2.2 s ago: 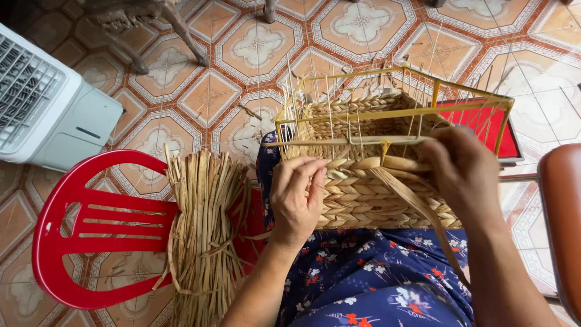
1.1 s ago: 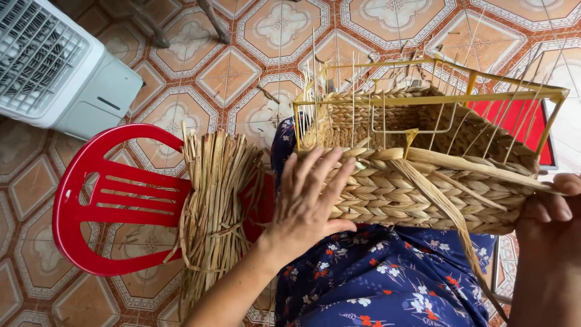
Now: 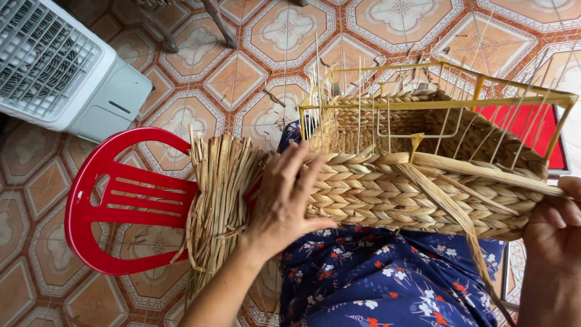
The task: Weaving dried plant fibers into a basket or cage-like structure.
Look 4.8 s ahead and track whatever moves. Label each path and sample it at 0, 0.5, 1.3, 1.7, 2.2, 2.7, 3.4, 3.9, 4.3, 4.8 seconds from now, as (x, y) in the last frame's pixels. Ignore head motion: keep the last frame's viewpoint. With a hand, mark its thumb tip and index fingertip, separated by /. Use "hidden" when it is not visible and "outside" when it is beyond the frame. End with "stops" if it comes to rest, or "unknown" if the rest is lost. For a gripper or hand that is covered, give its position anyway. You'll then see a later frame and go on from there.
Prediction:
woven basket with yellow wire frame: (427, 163) (430, 161) (412, 155) (415, 156) (417, 155) (414, 157) (414, 157) (419, 159) (410, 155) (407, 159)
long dried fiber strand: (486, 173) (493, 170) (543, 183) (561, 140) (573, 159) (577, 132) outside (487, 182) (486, 158) (580, 141)
shorter dried fiber strand: (465, 220) (465, 220) outside outside (457, 161) (493, 232) (513, 236) (487, 211) (509, 210) (508, 215)
left hand: (338, 229)/(319, 158) (323, 231)/(312, 152) (407, 176)/(433, 158) (423, 157)/(422, 149) (426, 161)/(426, 151) (433, 150)/(431, 146) (445, 156)/(448, 148) (446, 164)/(452, 156) (452, 169)/(454, 163) (442, 158)/(435, 150)
right hand: outside outside (458, 203)/(455, 176) (470, 182)/(461, 155) (451, 175)/(435, 165) (491, 174)/(489, 130) (509, 172)/(510, 169) (506, 246)/(497, 227) (492, 164)/(502, 156) (563, 193)/(560, 172)

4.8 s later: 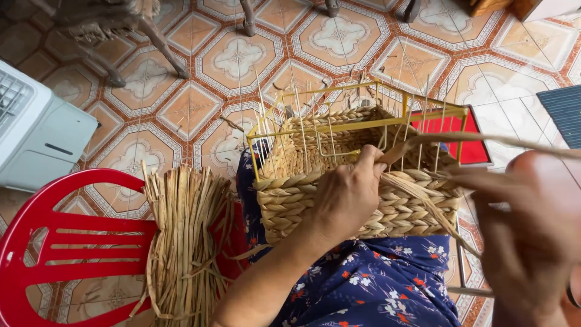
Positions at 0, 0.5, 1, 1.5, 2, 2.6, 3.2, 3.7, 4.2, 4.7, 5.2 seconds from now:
long dried fiber strand: (481, 139) (481, 114) (494, 164) (495, 167) (435, 177) (470, 86) (504, 164) (500, 174) (469, 163) (494, 179) (509, 141)
shorter dried fiber strand: (431, 207) (416, 226) (410, 232) (399, 200) (417, 158) (442, 212) (441, 220) (436, 222) (458, 195) (457, 207) (441, 213)
left hand: (382, 164)/(376, 157) (377, 158)/(377, 160) (400, 175)/(410, 160) (396, 173)/(391, 158) (405, 166)/(394, 165) (394, 161)/(388, 156) (413, 171)/(418, 159) (384, 175)/(387, 147) (410, 162)/(406, 158) (404, 158)/(399, 154) (417, 166)/(423, 156)
right hand: (470, 183)/(464, 166) (417, 178)/(401, 164) (460, 167)/(459, 165) (405, 222)/(414, 191) (454, 193)/(439, 174) (439, 180)/(417, 157) (444, 167)/(437, 157) (450, 218)/(451, 196) (500, 154)/(460, 150) (459, 187)/(430, 154) (483, 148)/(470, 145)

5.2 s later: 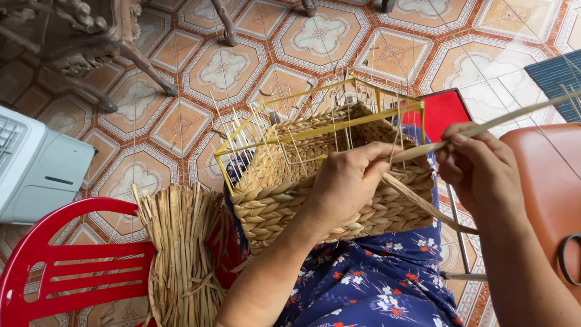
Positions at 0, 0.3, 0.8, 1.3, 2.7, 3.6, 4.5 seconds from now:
long dried fiber strand: (481, 129) (477, 154) (484, 152) (488, 115) (500, 149) (402, 137) (498, 142)
shorter dried fiber strand: (427, 206) (429, 208) (528, 217) (540, 196) (442, 184) (443, 181) (473, 193)
left hand: (392, 163)/(397, 153) (372, 155)/(370, 149) (393, 171)/(398, 152) (390, 163)/(389, 157) (408, 173)/(397, 119) (406, 153)/(397, 152) (424, 160)/(414, 130)
right hand: (459, 137)/(446, 135) (474, 157)/(458, 157) (413, 185)/(412, 170) (423, 159)/(414, 148) (481, 201)/(472, 183) (432, 124)/(421, 107) (548, 133)/(531, 129)

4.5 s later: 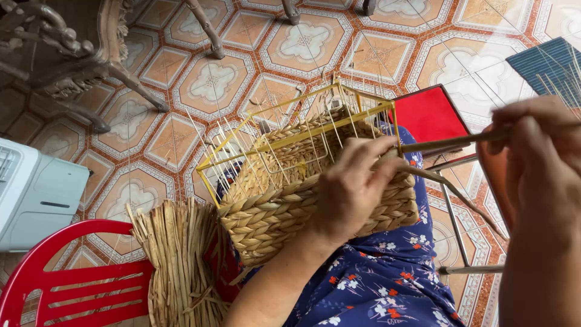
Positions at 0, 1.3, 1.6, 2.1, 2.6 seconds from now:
long dried fiber strand: (472, 139) (386, 167) (410, 170) (423, 176) (390, 120)
shorter dried fiber strand: (454, 191) (383, 88) (383, 129) (380, 146) (363, 219)
left hand: (402, 161)/(390, 132) (375, 134)/(374, 126) (389, 136)/(375, 127) (374, 181)/(381, 182) (381, 155)/(376, 133)
right hand: (521, 127)/(506, 124) (408, 147)/(404, 118) (407, 152)/(398, 126) (412, 166)/(405, 139) (405, 151)/(403, 140)

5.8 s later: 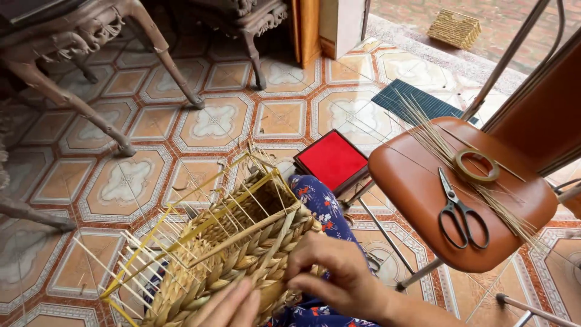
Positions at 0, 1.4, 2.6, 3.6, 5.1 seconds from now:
long dried fiber strand: (271, 254) outside outside (264, 255) (246, 145)
shorter dried fiber strand: (241, 236) (220, 245) (275, 178) (262, 229) (277, 257)
left hand: (265, 309)/(267, 289) (285, 217)/(277, 219) (268, 212)/(266, 207) (246, 241)/(236, 246) (260, 224)/(262, 221)
right hand: (291, 282)/(296, 274) (306, 228)/(304, 222) (286, 206)/(282, 200) (274, 210)/(275, 204) (279, 206)/(273, 203)

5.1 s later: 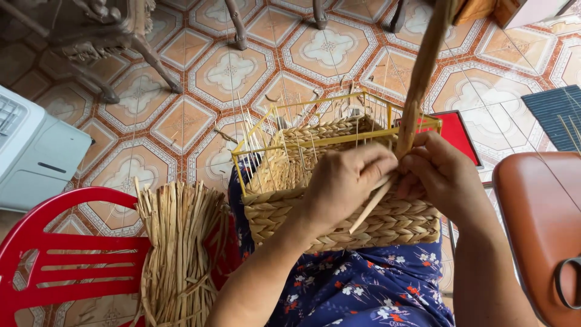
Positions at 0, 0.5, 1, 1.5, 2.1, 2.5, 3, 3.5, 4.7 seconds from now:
long dried fiber strand: (422, 77) (259, 188) (247, 192) (221, 184) (233, 214) (229, 233) (236, 274) (350, 205) hidden
shorter dried fiber strand: (372, 204) (374, 211) (378, 188) (370, 164) (385, 153) (385, 157) (370, 169) (356, 180) hidden
left hand: (395, 165)/(394, 164) (344, 184)/(339, 179) (373, 194)/(359, 189) (339, 186)/(354, 157) (370, 151)/(367, 155) (378, 146)/(369, 130) (377, 192)/(384, 181) (344, 186)/(336, 182) (197, 230)/(190, 233)
right hand: (407, 159)/(401, 153) (390, 166)/(387, 163) (395, 161)/(393, 160) (382, 177)/(382, 163) (392, 167)/(392, 164) (389, 167)/(389, 162) (378, 174)/(371, 162) (381, 165)/(385, 164) unknown

